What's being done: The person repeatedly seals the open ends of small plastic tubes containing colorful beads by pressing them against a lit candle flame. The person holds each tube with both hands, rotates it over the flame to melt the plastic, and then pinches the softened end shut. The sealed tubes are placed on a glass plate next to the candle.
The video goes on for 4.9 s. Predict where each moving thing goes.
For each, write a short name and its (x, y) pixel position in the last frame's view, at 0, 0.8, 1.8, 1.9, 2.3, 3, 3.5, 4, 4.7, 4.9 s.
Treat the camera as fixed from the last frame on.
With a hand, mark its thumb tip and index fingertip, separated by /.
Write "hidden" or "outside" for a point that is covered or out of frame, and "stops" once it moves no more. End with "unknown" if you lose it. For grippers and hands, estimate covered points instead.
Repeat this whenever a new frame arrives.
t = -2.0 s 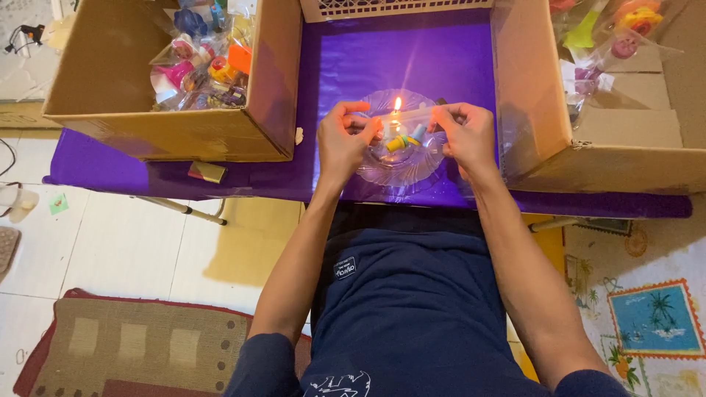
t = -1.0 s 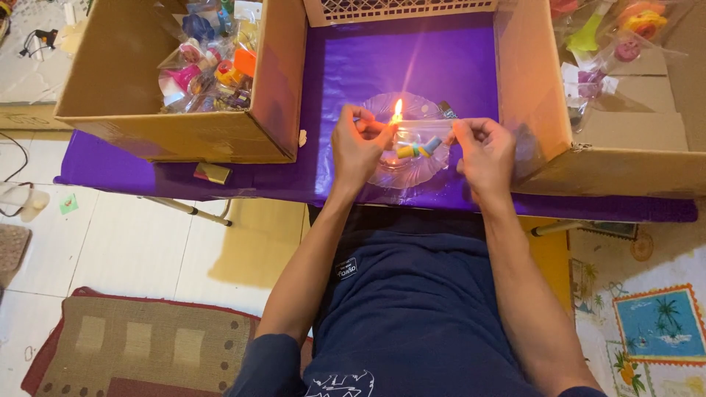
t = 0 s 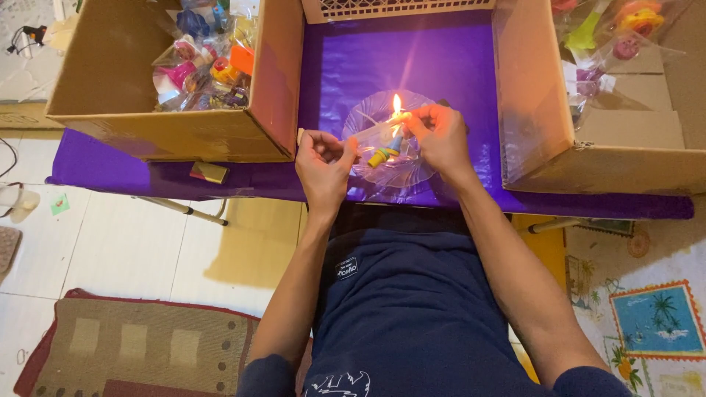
clear plastic bag with a yellow and blue toy: (385, 148) (393, 143) (416, 136) (418, 137) (423, 180) (427, 221) (422, 225) (417, 225) (413, 210) (413, 200)
left hand: (351, 140)/(334, 142) (363, 132)/(344, 133) (389, 125)/(372, 121) (389, 129)/(374, 123) (400, 163)/(385, 152) (404, 199)/(401, 181) (414, 201)/(414, 195) (406, 196)/(408, 195) (404, 189)/(406, 189) (407, 176)/(406, 175)
right hand: (406, 117)/(405, 119) (414, 112)/(413, 118) (445, 114)/(444, 121) (449, 116)/(448, 122) (466, 153)/(464, 156) (426, 194)/(429, 197) (419, 198)/(421, 205) (414, 199)/(417, 197) (419, 189)/(419, 177) (422, 175)/(424, 176)

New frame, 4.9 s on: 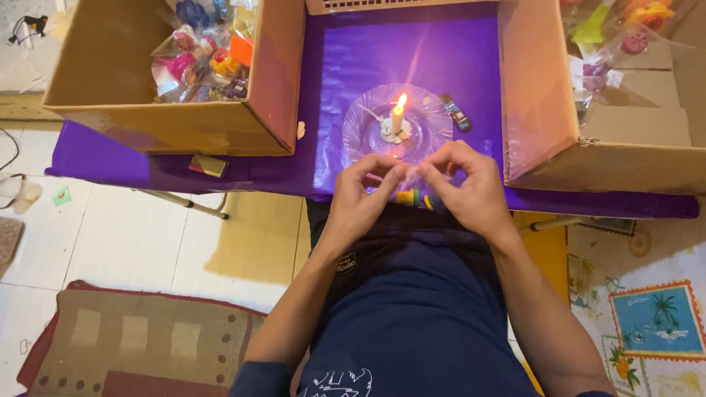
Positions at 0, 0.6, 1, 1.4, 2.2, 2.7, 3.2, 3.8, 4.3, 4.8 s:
clear plastic bag with a yellow and blue toy: (413, 193) (405, 158) (401, 151) (401, 144) (409, 150) (414, 146) (414, 178) (409, 185) (402, 181) (409, 179)
left hand: (406, 168)/(406, 168) (394, 133)/(394, 135) (389, 123)/(390, 125) (393, 116)/(393, 122) (399, 124)/(397, 128) (400, 120)/(400, 123) (397, 159)/(401, 143) (390, 162)/(394, 148) (397, 159)/(399, 155) (402, 159)/(399, 154)
right hand: (422, 167)/(424, 168) (411, 133)/(409, 135) (409, 129)/(409, 127) (414, 122)/(414, 120) (421, 126)/(422, 128) (425, 121)/(426, 124) (419, 155)/(420, 156) (411, 162)/(412, 165) (409, 166)/(412, 149) (422, 149)/(420, 154)

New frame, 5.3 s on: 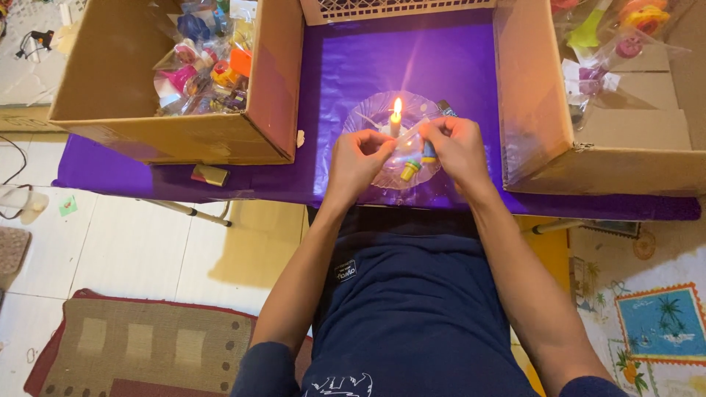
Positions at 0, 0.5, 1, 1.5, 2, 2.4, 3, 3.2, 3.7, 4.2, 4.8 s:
clear plastic bag with a yellow and blue toy: (414, 158) (413, 155) (412, 153) (409, 142) (401, 144) (394, 148) (395, 181) (399, 193) (400, 198) (396, 170) (385, 151)
left hand: (397, 146)/(397, 141) (393, 141)/(395, 137) (398, 138)/(398, 136) (394, 129)/(394, 128) (386, 131)/(386, 131) (377, 137)/(378, 137) (376, 167)/(376, 166) (384, 177)/(381, 175) (389, 181)/(386, 178) (374, 157)/(375, 153) (363, 142)/(364, 135)
right hand: (423, 132)/(422, 141) (419, 127)/(416, 129) (416, 124)/(414, 128) (417, 111)/(416, 118) (412, 115)/(410, 118) (403, 122)/(401, 120) (401, 150)/(400, 153) (417, 152)/(410, 149) (412, 155)/(411, 163) (411, 139)/(412, 144) (403, 121)/(407, 123)

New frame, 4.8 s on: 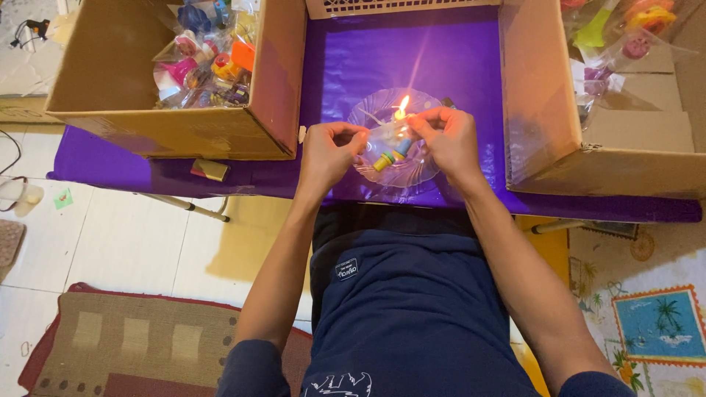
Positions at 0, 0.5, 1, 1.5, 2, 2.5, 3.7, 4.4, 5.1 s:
clear plastic bag with a yellow and blue toy: (390, 149) (388, 144) (397, 139) (409, 137) (420, 159) (413, 199) (413, 206) (411, 156) (404, 146)
left hand: (368, 139)/(369, 132) (362, 132)/(361, 124) (369, 127)/(363, 117) (380, 122)/(374, 110) (391, 144)/(386, 132) (407, 179)/(407, 173) (415, 183)/(414, 178) (397, 135)/(398, 138) (390, 127)/(391, 132)
right hand: (409, 119)/(412, 121) (409, 111)/(412, 116) (417, 109)/(421, 114) (431, 111)/(433, 117) (451, 129)/(450, 134) (438, 164)/(440, 168) (427, 179)/(423, 176) (420, 123)/(416, 129) (413, 115)/(411, 121)

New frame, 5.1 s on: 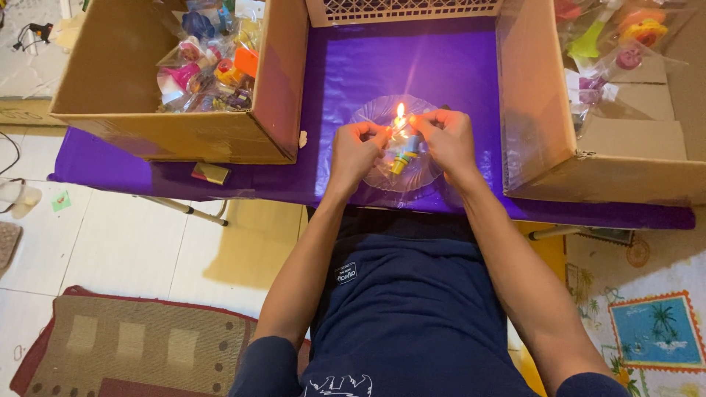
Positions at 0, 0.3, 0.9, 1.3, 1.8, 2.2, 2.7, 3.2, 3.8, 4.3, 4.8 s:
clear plastic bag with a yellow and blue toy: (404, 152) (399, 152) (395, 167) (403, 153) (391, 162) (399, 192) (408, 198) (408, 200) (407, 197) (407, 198) (407, 206)
left hand: (390, 133)/(391, 138) (388, 136)/(389, 141) (384, 150)/(384, 153) (388, 137)/(390, 139) (379, 144)/(380, 151) (390, 173)/(390, 170) (400, 183)/(402, 186) (402, 184)/(402, 187) (391, 181)/(394, 175) (392, 176)/(395, 174) (395, 177)/(397, 171)
right hand: (412, 122)/(410, 128) (411, 124)/(406, 128) (401, 135)/(402, 137) (411, 121)/(410, 125) (395, 130)/(398, 133) (415, 168)/(415, 163) (427, 177)/(428, 171) (427, 182)/(427, 179) (425, 185)/(422, 172) (426, 179)/(424, 179) (419, 182)/(417, 180)

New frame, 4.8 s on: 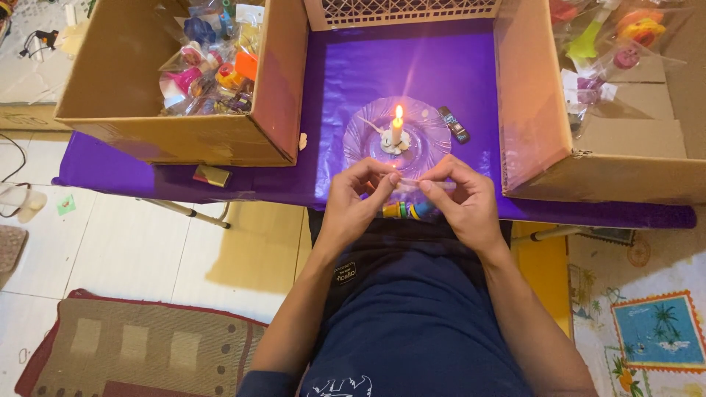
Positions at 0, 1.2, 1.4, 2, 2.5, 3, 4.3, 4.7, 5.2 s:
clear plastic bag with a yellow and blue toy: (408, 204) (395, 178) (392, 169) (389, 153) (389, 150) (392, 146) (416, 141) (421, 142) (425, 151)
left hand: (397, 176)/(399, 170) (372, 160)/(374, 161) (366, 158)/(368, 159) (364, 148)/(366, 146) (362, 144)/(365, 144) (367, 140)/(370, 144) (389, 130)/(391, 132) (394, 131)/(397, 130) (400, 132)/(399, 131)
right hand: (420, 181)/(418, 179) (419, 149)/(419, 154) (416, 138)/(416, 144) (411, 121)/(410, 126) (411, 118)/(410, 124) (415, 117)/(414, 125) (442, 113)/(438, 124) (450, 114)/(448, 123) (466, 130)/(463, 141)

